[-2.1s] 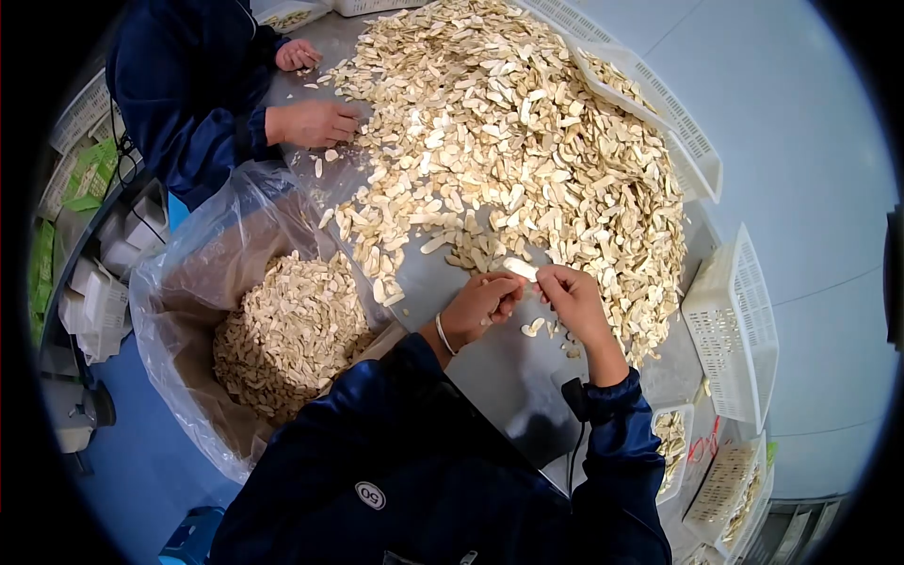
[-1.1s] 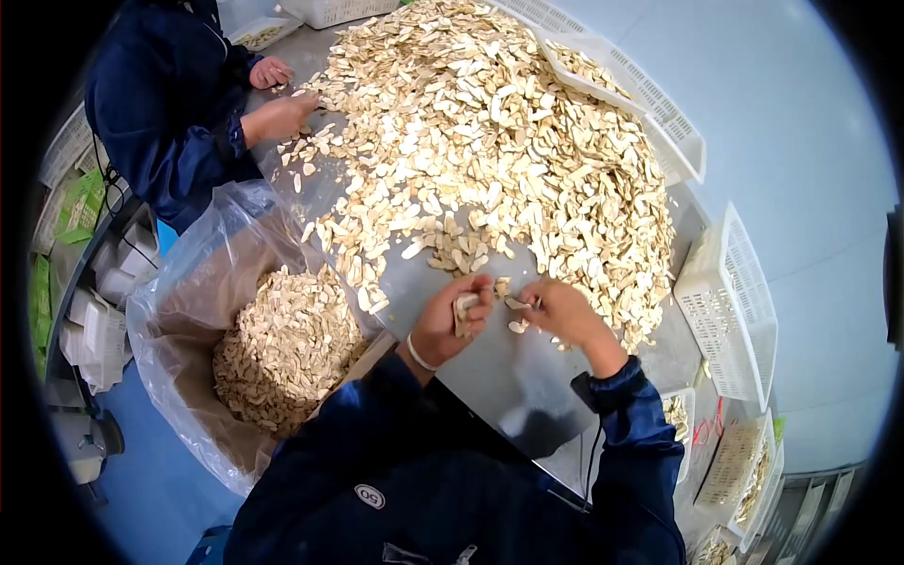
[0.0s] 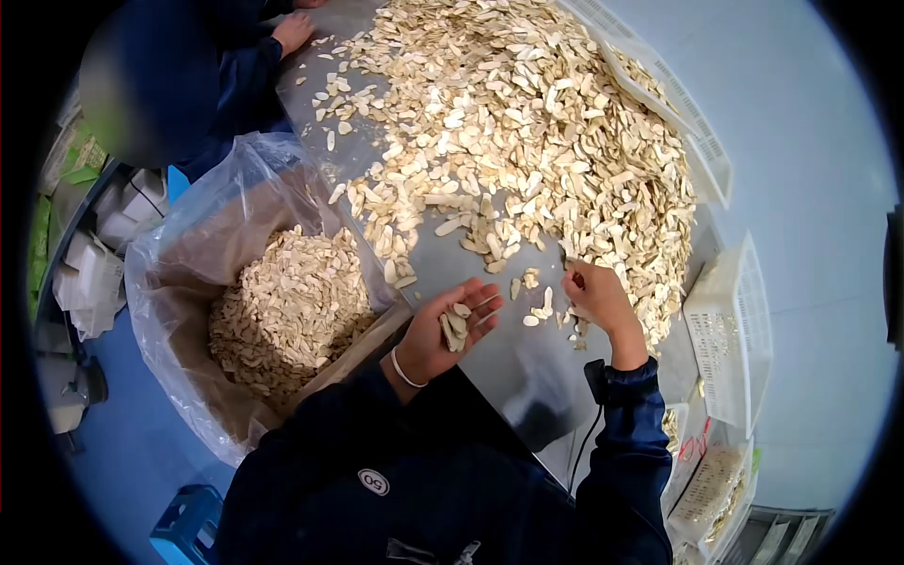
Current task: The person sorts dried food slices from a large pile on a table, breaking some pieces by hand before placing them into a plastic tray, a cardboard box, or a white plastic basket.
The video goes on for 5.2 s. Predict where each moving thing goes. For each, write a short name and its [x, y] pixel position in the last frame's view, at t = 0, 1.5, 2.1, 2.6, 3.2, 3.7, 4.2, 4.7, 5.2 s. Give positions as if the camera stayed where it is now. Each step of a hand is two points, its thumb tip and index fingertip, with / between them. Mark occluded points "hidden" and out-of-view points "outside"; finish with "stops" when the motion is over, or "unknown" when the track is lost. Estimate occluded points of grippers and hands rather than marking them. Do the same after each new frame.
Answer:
handful of dried slices: [455, 328] [457, 323] [455, 323] [465, 339] [470, 349] [487, 369] [470, 363] stops
left hand: [460, 289]/[478, 283] [449, 287]/[472, 278] [452, 288]/[476, 284] [465, 305]/[492, 300] [477, 316]/[495, 317] [501, 341]/[510, 339] [479, 334]/[492, 329] stops
right hand: [562, 285]/[570, 284] [504, 236]/[499, 225] [503, 261]/[502, 248] [517, 257]/[513, 253] [529, 266]/[516, 253] [543, 278]/[541, 266] [510, 279]/[514, 273] [512, 285]/[518, 286] [509, 289]/[516, 282]

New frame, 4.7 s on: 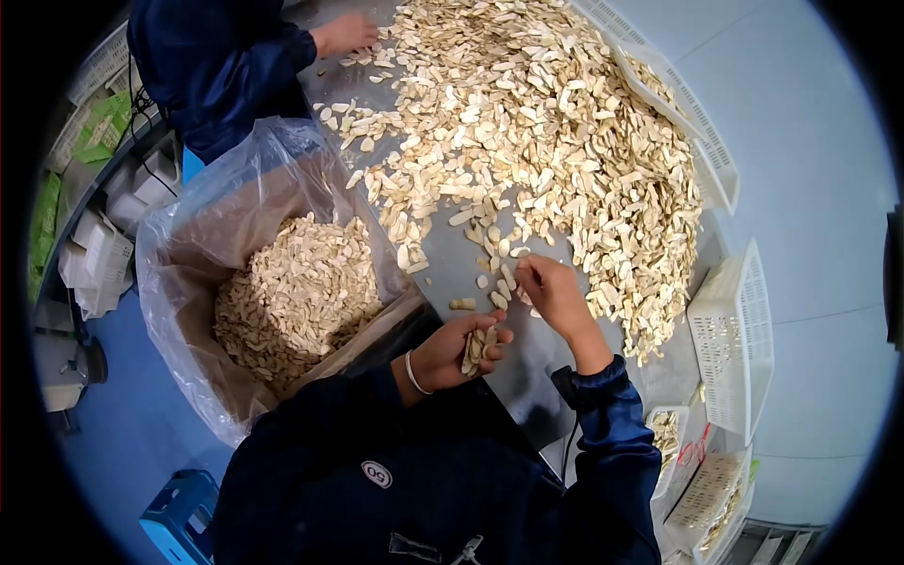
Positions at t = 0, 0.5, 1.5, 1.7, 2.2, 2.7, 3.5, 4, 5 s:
handful of dried slices: [480, 349] [481, 351] [480, 353] [480, 354] [481, 355] [491, 340] [643, 405] hidden hidden
left hand: [490, 321]/[505, 316] [494, 322]/[506, 318] [492, 322]/[512, 324] [491, 324]/[512, 326] [492, 325]/[515, 327] [496, 308]/[516, 314] [616, 416]/[627, 394] [560, 377]/[564, 369] [552, 408]/[543, 404]
right hand: [522, 274]/[527, 275] [518, 278]/[525, 272] [500, 287]/[509, 280] [505, 285]/[509, 279] [512, 295]/[516, 286] [595, 328]/[593, 313] [654, 403]/[660, 398] [672, 450]/[669, 448] [513, 443]/[503, 441]

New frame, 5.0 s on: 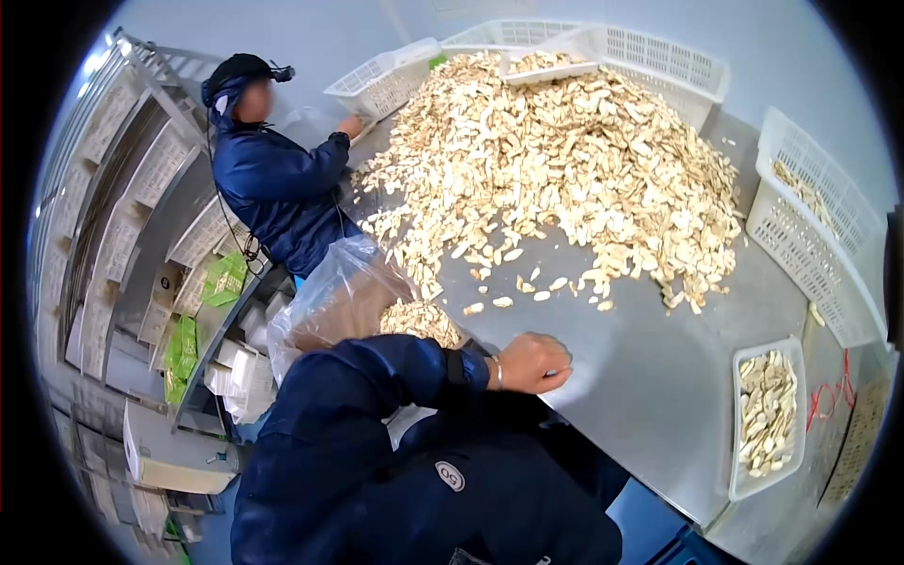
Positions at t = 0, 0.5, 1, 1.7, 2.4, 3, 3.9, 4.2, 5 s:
left hand: [565, 375]/[552, 371] [537, 366]/[554, 363] [532, 368]/[551, 363] [531, 349]/[539, 337] [488, 298]/[494, 279] [420, 247]/[419, 240] [528, 232]/[527, 216] [529, 213]/[521, 206] [537, 202]/[531, 198]
right hand: [613, 452]/[604, 451] [595, 413]/[588, 417] [595, 428]/[590, 433] [578, 486]/[583, 489] [470, 296]/[472, 291] [495, 261]/[487, 258] [547, 251]/[542, 247] stops

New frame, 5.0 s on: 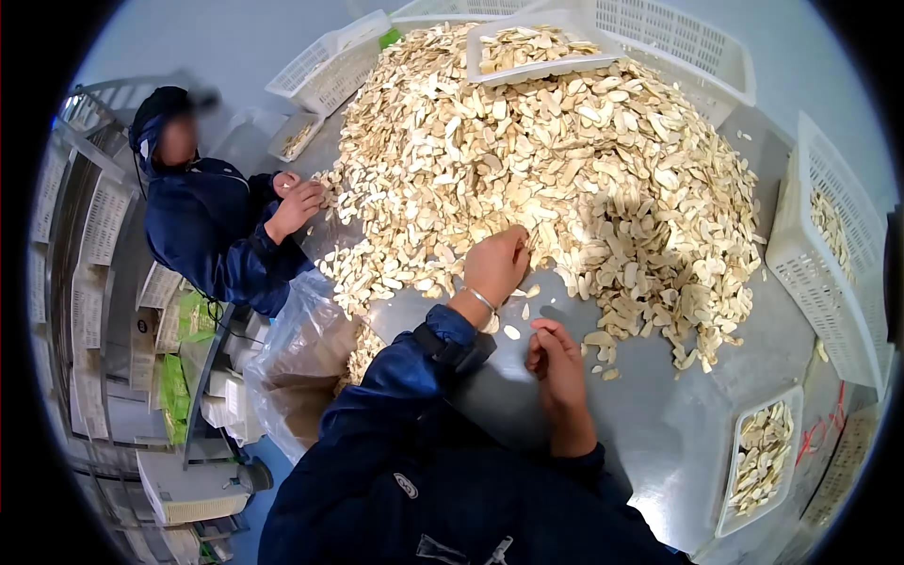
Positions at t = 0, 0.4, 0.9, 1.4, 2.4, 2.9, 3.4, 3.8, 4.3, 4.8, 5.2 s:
curved dried slice: hidden hidden [517, 273] [530, 325] [527, 340] [540, 338] hidden hidden hidden hidden hidden
oval pale dried slice: hidden hidden hidden hidden hidden hidden [502, 295] [510, 345] [508, 349] [516, 348] [522, 330]
left hand: [528, 250]/[521, 245] [529, 242]/[525, 245] [512, 286]/[511, 268] [513, 345]/[516, 329] [506, 354]/[511, 331] [471, 299]/[475, 291] [490, 300]/[489, 294] [501, 346]/[511, 343] [498, 348]/[509, 341] [506, 348]/[513, 340] [479, 329]/[482, 321]
right hand: [540, 332]/[532, 324] [541, 331]/[532, 325] [540, 331]/[532, 323] [532, 330]/[529, 327] [510, 345]/[510, 347] [524, 334]/[521, 327] [523, 337]/[517, 329] [516, 339]/[509, 332] [515, 339]/[508, 331] [522, 334]/[508, 330] [533, 330]/[530, 319]

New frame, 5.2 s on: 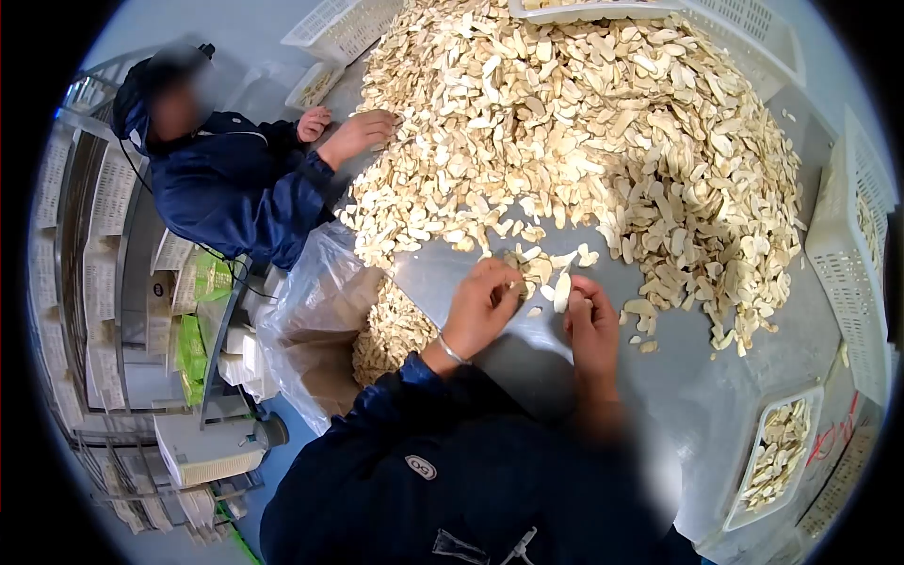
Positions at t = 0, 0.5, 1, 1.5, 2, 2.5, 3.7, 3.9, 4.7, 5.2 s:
small pale dried slice: hidden hidden hidden [545, 283] [569, 296] hidden hidden hidden hidden hidden
small bunch of dried slices: hidden hidden hidden hidden hidden [573, 324] [567, 329] [568, 331] [565, 333] [554, 332]
left hand: [516, 289]/[520, 280] [527, 255]/[527, 251] [545, 268]/[544, 249] [541, 273]/[542, 265] [491, 256]/[487, 241] [504, 286]/[509, 277] [483, 277]/[477, 264] [496, 275]/[494, 256] [471, 226]/[480, 217] [491, 257]/[494, 248]
right hand: [574, 293]/[570, 280] [574, 293]/[570, 281] [582, 295]/[573, 283] [567, 296]/[563, 285] [574, 293]/[569, 295] [570, 298]/[566, 291] [566, 299]/[559, 293] [569, 299]/[560, 293] [563, 299]/[555, 294] [560, 296]/[544, 292]

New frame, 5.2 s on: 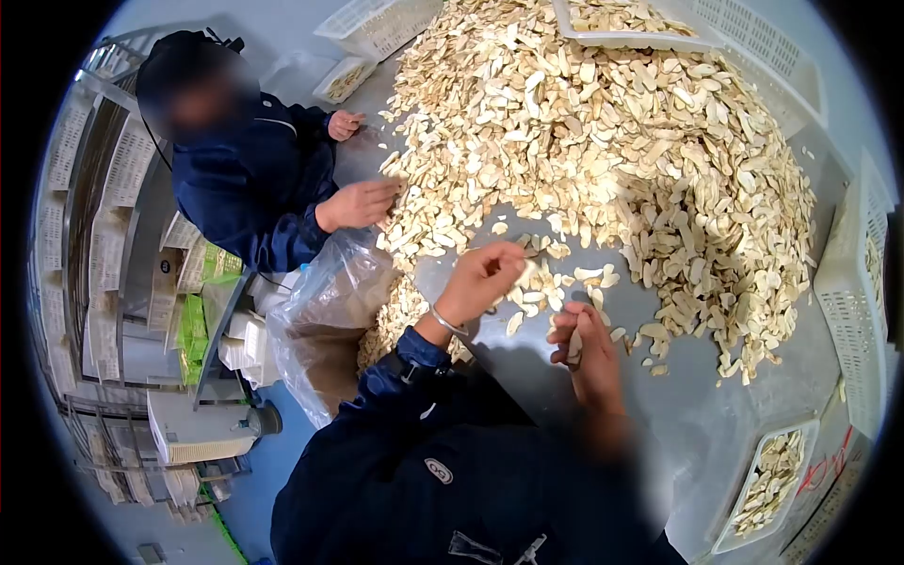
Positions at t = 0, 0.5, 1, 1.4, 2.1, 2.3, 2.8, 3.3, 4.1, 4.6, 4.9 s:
small pale dried slice: hidden hidden [568, 317] [591, 325] hidden hidden hidden hidden hidden hidden hidden
small bunch of dried slices: [573, 349] hidden hidden hidden [577, 340] [584, 342] [580, 352] [580, 355] [647, 341] [630, 346] [617, 347]
loose cluster of dried slices: [541, 290] [541, 290] [541, 290] [541, 290] [541, 290] [541, 290] [541, 290] [541, 290] [538, 296] [416, 285] hidden
left hand: [519, 271]/[522, 261] [526, 259]/[519, 254] [561, 310]/[563, 304] [550, 310]/[551, 301] [512, 290]/[515, 280] [467, 268]/[468, 258] [510, 273]/[501, 266] [508, 274]/[510, 255] [614, 344]/[616, 317] [488, 286]/[485, 278] [425, 290]/[420, 282]
right hand: [583, 314]/[567, 309] [565, 322]/[557, 319] [572, 320]/[567, 309] [576, 320]/[572, 322] [581, 317]/[577, 313] [592, 314]/[586, 306] [583, 318]/[576, 310] [583, 319]/[575, 313] [670, 317]/[656, 312] [650, 318]/[638, 312] [640, 316]/[626, 311]

